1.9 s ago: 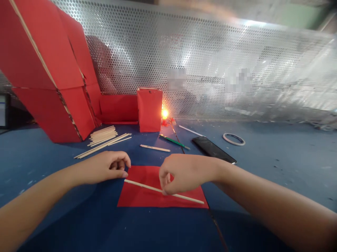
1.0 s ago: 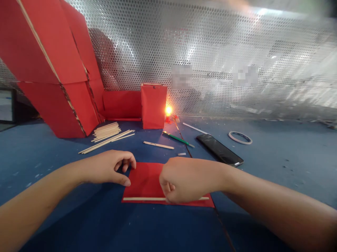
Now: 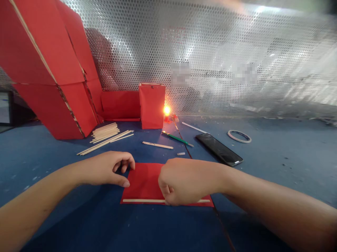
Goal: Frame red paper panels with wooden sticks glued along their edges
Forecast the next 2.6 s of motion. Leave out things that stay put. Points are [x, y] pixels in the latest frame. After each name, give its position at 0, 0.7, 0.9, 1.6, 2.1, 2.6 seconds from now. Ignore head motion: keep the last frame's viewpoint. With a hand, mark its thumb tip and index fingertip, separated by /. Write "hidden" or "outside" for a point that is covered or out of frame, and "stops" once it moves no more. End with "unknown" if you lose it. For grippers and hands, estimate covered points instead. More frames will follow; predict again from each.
left hand: [130, 184]/[132, 172] [130, 184]/[131, 171] [130, 185]/[131, 172] [133, 185]/[132, 172] [132, 203]/[131, 174] [134, 200]/[131, 172]
right hand: [176, 196]/[186, 192] [175, 199]/[188, 200] [175, 196]/[187, 205] [177, 198]/[186, 202] [178, 197]/[187, 195] [176, 198]/[184, 193]

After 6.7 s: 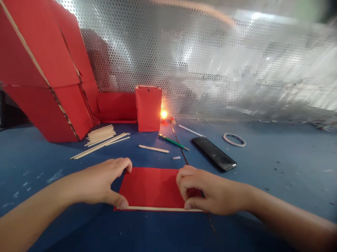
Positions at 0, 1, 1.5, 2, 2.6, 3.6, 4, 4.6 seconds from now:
red paper panel: [159, 188] [163, 191] [172, 196] [160, 198] [156, 181] stops
long wooden stick: [160, 209] [141, 188] stops
right hand: [184, 201]/[191, 202] [182, 188]/[183, 179] [180, 204]/[180, 197] [176, 193]/[192, 202] [184, 146]/[186, 154] [162, 155]/[155, 160] [161, 158]/[161, 163] [165, 152]/[160, 156]

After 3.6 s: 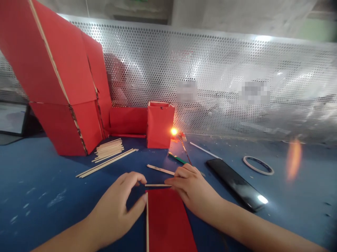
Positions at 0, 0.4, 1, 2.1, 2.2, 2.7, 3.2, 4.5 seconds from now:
short wooden stick: [159, 185] [160, 187] [163, 189] [162, 189] [163, 189] [163, 189] [164, 182] [148, 151]
left hand: [140, 192]/[145, 185] [145, 201]/[149, 190] [145, 197]/[149, 189] [147, 198]/[152, 190] [147, 198]/[153, 188] [147, 199]/[155, 193] [152, 187]/[158, 186] [148, 157]/[148, 152]
right hand: [174, 183]/[165, 188] [173, 187]/[172, 192] [178, 180]/[172, 184] [175, 186]/[173, 194] [175, 185]/[173, 194] [178, 184]/[173, 193] [187, 183]/[173, 183] unknown

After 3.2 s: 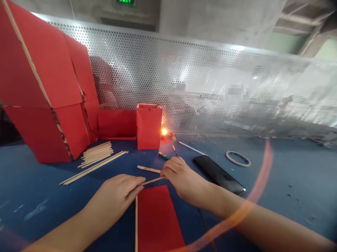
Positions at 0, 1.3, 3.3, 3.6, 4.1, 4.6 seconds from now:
short wooden stick: [153, 181] [137, 151] [136, 156] stops
left hand: [141, 186]/[147, 184] [136, 157]/[137, 153] [136, 157]/[138, 158] [139, 160]/[139, 161] [139, 161]/[136, 156] [139, 157]/[130, 143]

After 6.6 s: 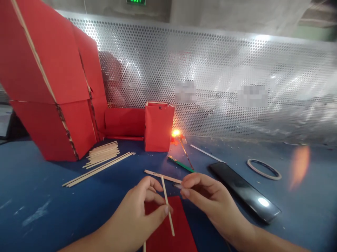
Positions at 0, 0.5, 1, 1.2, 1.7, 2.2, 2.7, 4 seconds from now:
short wooden stick: [167, 204] [169, 208] [171, 211] [171, 213] [172, 215] [171, 214] [172, 217] [171, 209]
small translucent glue stick piece: [179, 186] [174, 192] [174, 191] [174, 190] [176, 187] [175, 192] [176, 189] [176, 195]
left hand: [170, 206]/[163, 194] [170, 208]/[161, 204] [170, 213]/[160, 206] [171, 215]/[160, 206] [172, 217]/[162, 209] [171, 217]/[163, 204] [171, 220]/[165, 208] [169, 214]/[167, 200]
right hand: [181, 190]/[184, 190] [180, 196]/[181, 197] [180, 197]/[181, 197] [179, 196]/[181, 196] [180, 193]/[181, 193] [182, 195]/[181, 195] [180, 193]/[181, 194] [181, 200]/[182, 200]

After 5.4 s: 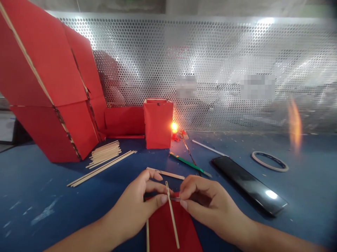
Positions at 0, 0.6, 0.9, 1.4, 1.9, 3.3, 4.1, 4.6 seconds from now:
short wooden stick: [172, 213] [173, 214] [173, 214] [173, 214] [173, 211] [167, 202] stops
small translucent glue stick piece: [176, 199] [176, 204] [177, 206] [177, 208] [178, 209] [179, 215] [179, 230] [177, 228]
left hand: [169, 195]/[161, 182] [169, 196]/[160, 179] [170, 197]/[161, 178] [171, 196]/[161, 178] [170, 193]/[161, 174] [165, 186]/[154, 165] [164, 182]/[153, 164] [164, 184]/[154, 164]
right hand: [182, 202]/[183, 205] [186, 207]/[184, 212] [188, 210]/[184, 216] [187, 211]/[185, 217] [187, 211]/[186, 217] [191, 215]/[186, 223] [194, 232]/[185, 244] [189, 229]/[183, 242]

